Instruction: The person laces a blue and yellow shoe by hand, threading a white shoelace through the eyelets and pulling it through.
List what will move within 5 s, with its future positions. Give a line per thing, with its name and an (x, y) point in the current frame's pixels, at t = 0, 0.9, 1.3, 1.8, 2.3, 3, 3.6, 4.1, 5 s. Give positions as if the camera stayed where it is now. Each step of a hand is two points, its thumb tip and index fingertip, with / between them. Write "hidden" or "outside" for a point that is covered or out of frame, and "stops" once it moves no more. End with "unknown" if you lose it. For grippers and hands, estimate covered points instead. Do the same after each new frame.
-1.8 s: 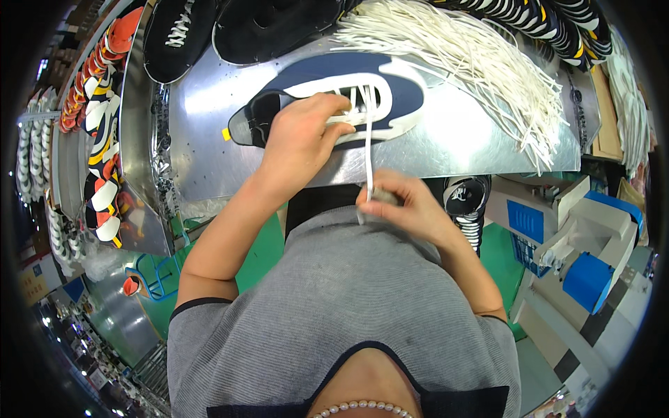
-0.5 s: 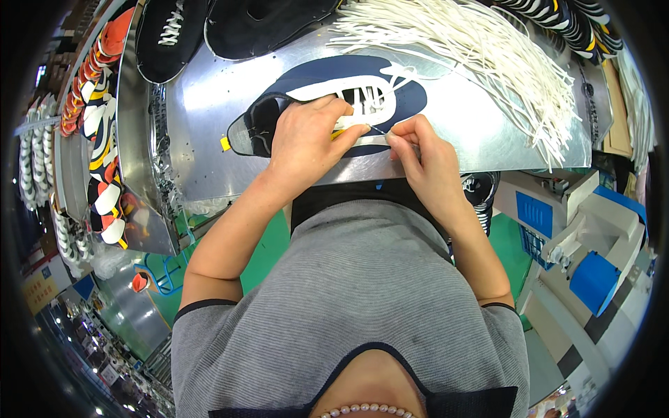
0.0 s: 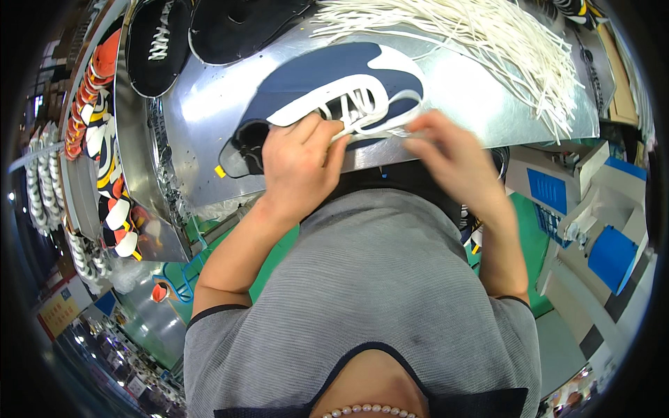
navy, white and yellow shoe upper: (326, 104) (326, 113) (310, 116) (304, 118) (305, 116) (311, 119) (313, 122) (314, 104) (309, 117)
white shoelace: (368, 113) (382, 103) (346, 106) (343, 109) (345, 114) (350, 117) (329, 111) (332, 104) (327, 105)
lacing hook tool with grey handle: (410, 133) (387, 86) (373, 61) (354, 68) (365, 98) (367, 82) (354, 122) (370, 154) (358, 109)
left hand: (343, 138)/(340, 132) (343, 141)/(344, 130) (337, 115)/(295, 72) (332, 106)/(314, 88) (335, 107)/(318, 84) (327, 112)/(311, 82) (324, 118)/(315, 80) (316, 101)/(301, 78) (328, 132)/(307, 124)

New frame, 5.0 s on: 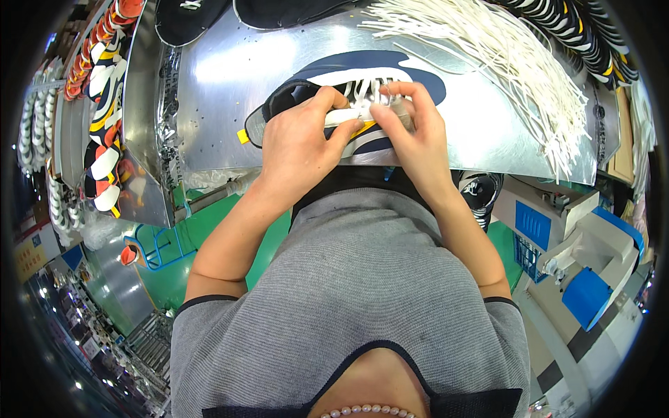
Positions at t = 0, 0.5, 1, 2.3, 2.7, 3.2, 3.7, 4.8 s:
navy, white and yellow shoe upper: (345, 102) (354, 96) (364, 95) (354, 91) (356, 91) (350, 96) (233, 69) outside
white shoelace: (368, 96) (379, 94) (395, 98) (388, 95) (390, 99) (391, 96) (315, 70) outside
lacing hook tool with grey handle: (397, 108) (387, 130) (428, 75) (393, 121) (406, 124) (424, 81) (401, 59) (376, 93)
navy, white and yellow shoe upper: (291, 10) (291, 10) (291, 10) (291, 10) (291, 10) (291, 10) (291, 10) outside
left hand: (360, 122)/(341, 109) (364, 130)/(352, 114) (358, 132)/(361, 107) (361, 124)/(354, 100) (364, 135)/(358, 112) (323, 138)/(310, 116) (231, 101)/(227, 71) (188, 12)/(181, 12)
right hand: (377, 107)/(383, 102) (383, 130)/(391, 131) (417, 88)/(417, 83) (401, 127)/(392, 111) (408, 130)/(406, 116) (412, 83)/(416, 77) (390, 64)/(389, 58) (346, 124)/(337, 102)

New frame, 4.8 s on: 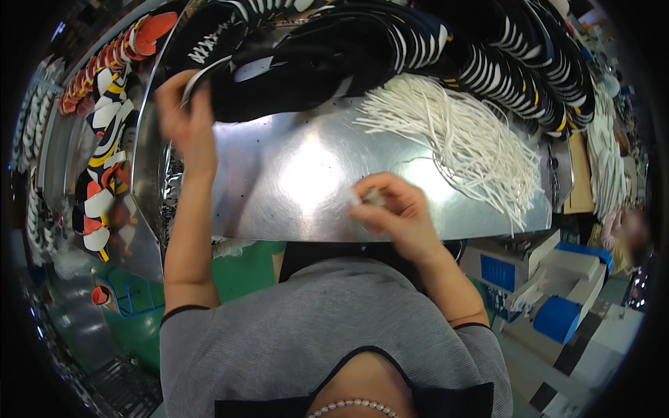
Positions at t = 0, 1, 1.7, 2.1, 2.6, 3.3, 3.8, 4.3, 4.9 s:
lacing hook tool with grey handle: (372, 198) (366, 169) (375, 185) (375, 186) (425, 170) (382, 167) (366, 144) (422, 229) (474, 144)
navy, white and yellow shoe upper: (267, 86) (312, 186) (335, 173) (337, 175) (322, 177) (305, 160) (327, 126) (290, 74) (331, 147)
white shoelace: hidden (347, 201) (361, 206) (359, 206) (371, 230) (354, 194) (339, 129) (338, 144) (412, 145)
left hand: (212, 90)/(206, 88) (335, 151)/(333, 174) (354, 173)/(357, 174) (353, 178)/(359, 176) (338, 189)/(341, 188) (321, 189)/(316, 176) (307, 168)/(306, 157) (254, 109)/(245, 95) (441, 194)/(443, 165)
right hand: (351, 220)/(345, 204) (350, 169)/(356, 160) (370, 191)/(377, 182) (378, 188)/(378, 187) (407, 175)/(414, 154) (369, 164)/(368, 160) (345, 157)/(333, 158) (420, 231)/(419, 221) (450, 143)/(452, 141)

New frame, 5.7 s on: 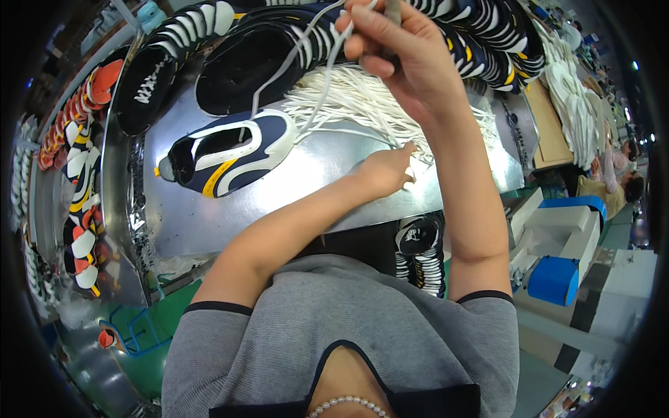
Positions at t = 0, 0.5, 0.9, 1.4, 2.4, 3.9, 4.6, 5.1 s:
lacing hook tool with grey handle: (392, 16) (399, 122) (397, 192) (302, 166) (302, 190) (353, 148) (349, 152) (345, 161)
navy, white and yellow shoe upper: (230, 152) (221, 146) (245, 173) (241, 182) (268, 177) (226, 169) (240, 178) (252, 171)
white shoelace: (314, 47) (438, 213) (323, 183) (286, 155) (288, 166) (293, 222) (302, 219) (296, 212)
left hand: (404, 172)/(403, 162) (238, 156)/(231, 142) (259, 191)/(256, 174) (262, 198)/(258, 179) (270, 186)/(265, 180) (268, 200)/(268, 177) (263, 176)/(265, 168) (255, 174)/(256, 169)
right hand: (366, 10)/(351, 8) (470, 151)/(450, 126) (373, 201)/(364, 187) (276, 177)/(278, 174) (300, 195)/(304, 189) (317, 154)/(327, 135) (323, 151)/(331, 152) (317, 165)/(330, 156)

